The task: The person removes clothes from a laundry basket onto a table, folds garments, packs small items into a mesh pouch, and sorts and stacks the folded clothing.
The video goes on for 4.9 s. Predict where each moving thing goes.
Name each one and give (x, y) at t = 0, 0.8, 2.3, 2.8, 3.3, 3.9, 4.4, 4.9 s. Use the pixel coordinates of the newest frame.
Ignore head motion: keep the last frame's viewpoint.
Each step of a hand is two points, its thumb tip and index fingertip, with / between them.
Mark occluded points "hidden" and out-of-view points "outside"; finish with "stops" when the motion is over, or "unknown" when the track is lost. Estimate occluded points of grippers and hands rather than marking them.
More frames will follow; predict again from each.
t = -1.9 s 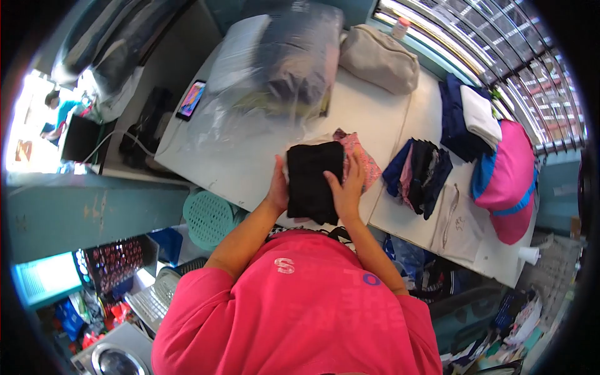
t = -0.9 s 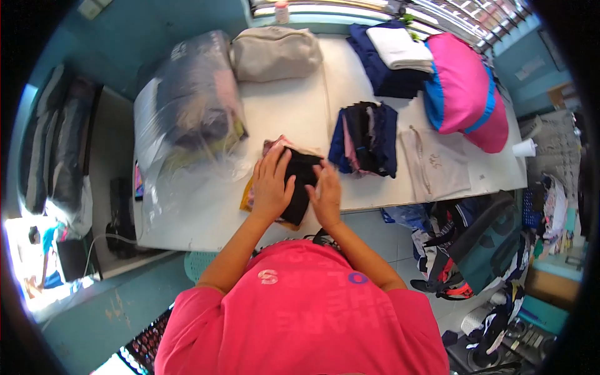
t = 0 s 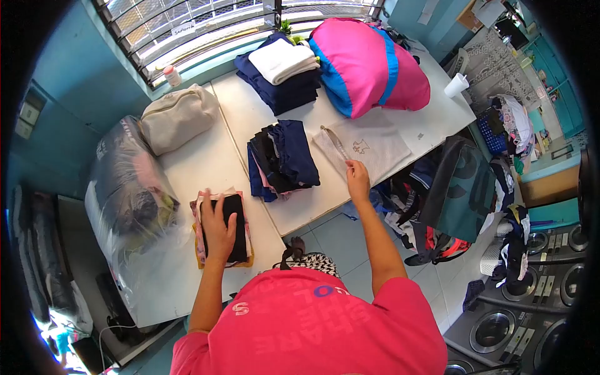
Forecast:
navy folded garment: (296, 153) (296, 153) (289, 151) (203, 216) (218, 229) (218, 229) (214, 213) (214, 213)
light grey folded garment: hidden hidden hidden (289, 154) (289, 154) (289, 154) (292, 154) (307, 135)
left hand: (232, 215)/(222, 196) (216, 223)/(189, 216) (271, 185)/(259, 165) (166, 231)/(188, 221) (201, 230)/(195, 220) (219, 239)/(206, 219) (276, 189)/(275, 166) (268, 194)/(259, 175)
right hand: (348, 169)/(348, 162) (345, 164)/(349, 156) (300, 134)/(306, 126) (217, 203)/(214, 187) (231, 221)/(235, 220) (244, 221)/(245, 213) (304, 155)/(312, 153) (317, 121)/(322, 117)

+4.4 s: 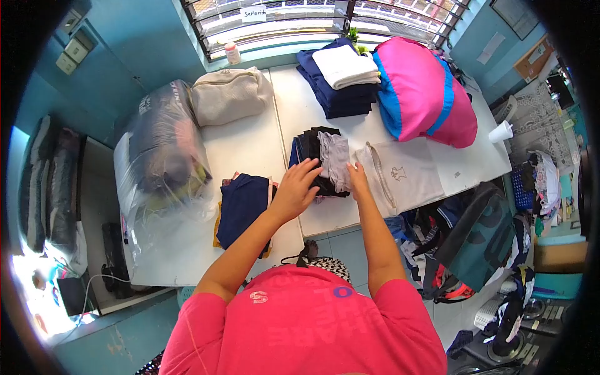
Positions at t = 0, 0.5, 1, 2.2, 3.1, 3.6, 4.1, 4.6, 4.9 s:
light grey folded garment: (335, 160) (355, 146) (343, 144) (352, 133) (319, 156) hidden hidden hidden hidden
stack of blue, pink and black clothes: (315, 157) (315, 157) (315, 157) (315, 157) (310, 167) (374, 195) (395, 250) (386, 238) (356, 222)
embroidered mesh pouch: (400, 173) (400, 173) (400, 173) (400, 173) (400, 173) (400, 173) (404, 176) (396, 175) (369, 163)
left hand: (316, 190)/(321, 168) (304, 193)/(300, 172) (304, 194)/(299, 171) (302, 182)/(300, 171) (297, 158)/(300, 168) (390, 194)/(382, 186) (372, 160)/(377, 160) (358, 184)/(367, 185) (339, 164)/(356, 156)
right hand: (346, 164)/(353, 164) (368, 135)/(373, 133) (360, 143)/(360, 135) (368, 130)/(371, 119) (312, 157)/(323, 141) (393, 196)/(372, 182) (411, 255)/(396, 240) (404, 241)/(387, 226) (384, 225)/(365, 210)

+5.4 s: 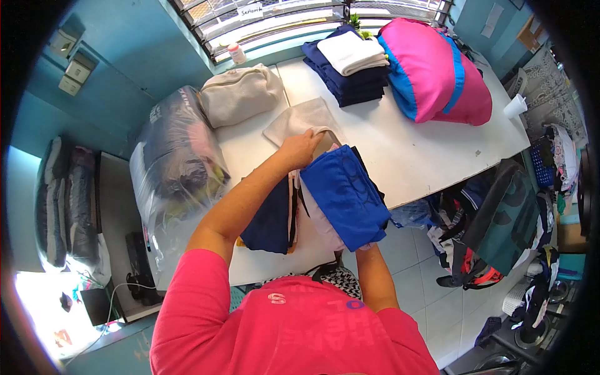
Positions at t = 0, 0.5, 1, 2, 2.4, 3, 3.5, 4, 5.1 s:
light grey folded garment: (322, 223) (336, 215) (333, 208) (319, 205) (318, 209) (309, 175) (330, 186) hidden hidden
stack of blue, pink and black clothes: (343, 197) (352, 186) (351, 178) (338, 181) (338, 191) (336, 177) (353, 182) (356, 172) (349, 166)
embroidered mesh pouch: (304, 127) (324, 127) (312, 125) (299, 128) (309, 125) (332, 126) (341, 138) (338, 135) (337, 133)
left hand: (310, 152)/(320, 132) (312, 165)/(334, 143) (318, 167)/(330, 136) (328, 141)/(326, 135) (350, 145)/(351, 141) (296, 157)/(296, 149) (319, 188)/(316, 184) (316, 174)/(311, 176) (319, 174)/(313, 169)
right hand: (374, 188)/(352, 179) (381, 177)/(359, 170) (370, 165)/(348, 162) (341, 153)/(340, 164) (330, 163)/(331, 159) (350, 156)/(349, 151) (369, 161)/(371, 156) (336, 196)/(332, 185) (353, 169)/(359, 173)

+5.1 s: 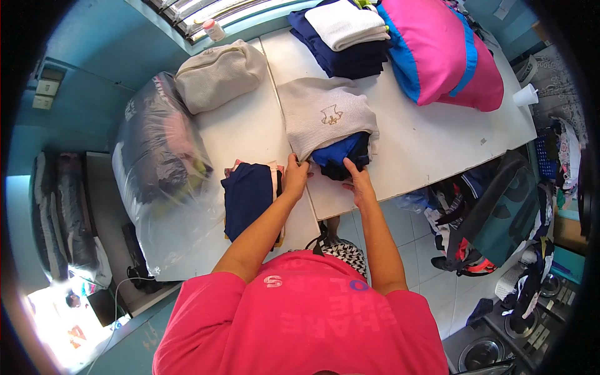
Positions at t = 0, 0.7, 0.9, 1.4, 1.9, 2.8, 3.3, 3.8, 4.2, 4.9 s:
embroidered mesh pouch: (327, 115) (325, 120) (321, 127) (319, 144) (315, 133) (331, 144) (321, 138) stops
left hand: (307, 162)/(301, 155) (312, 183)/(307, 176) (310, 180)/(301, 174) (321, 218)/(316, 212) (373, 146)/(377, 136) (323, 206)/(301, 180) (296, 201)/(286, 186) (300, 112)/(293, 88) (322, 126)/(317, 102) (238, 198)/(222, 181)
right hand: (345, 160)/(352, 160) (320, 142)/(312, 136) (317, 154)/(306, 155) (309, 174)/(303, 175) (340, 157)/(344, 147) (319, 151)/(321, 141) (308, 151)/(309, 142) (354, 121)/(348, 112) (323, 122)/(323, 101) outside

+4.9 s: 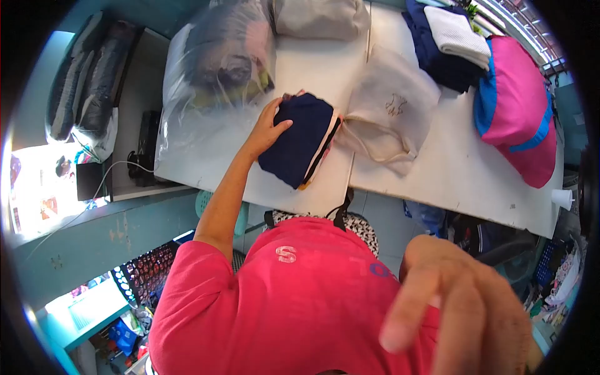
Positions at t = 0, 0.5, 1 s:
navy folded garment: (296, 138) (300, 138) (302, 151)
stack of peach, pink and yellow clothes: (300, 141) (299, 141) (300, 154)
left hand: (291, 122)/(282, 100) (286, 131)/(278, 117) (285, 149)/(292, 139)
right hand: (460, 343)/(368, 347) (329, 149)/(327, 151) (322, 148)/(328, 144)

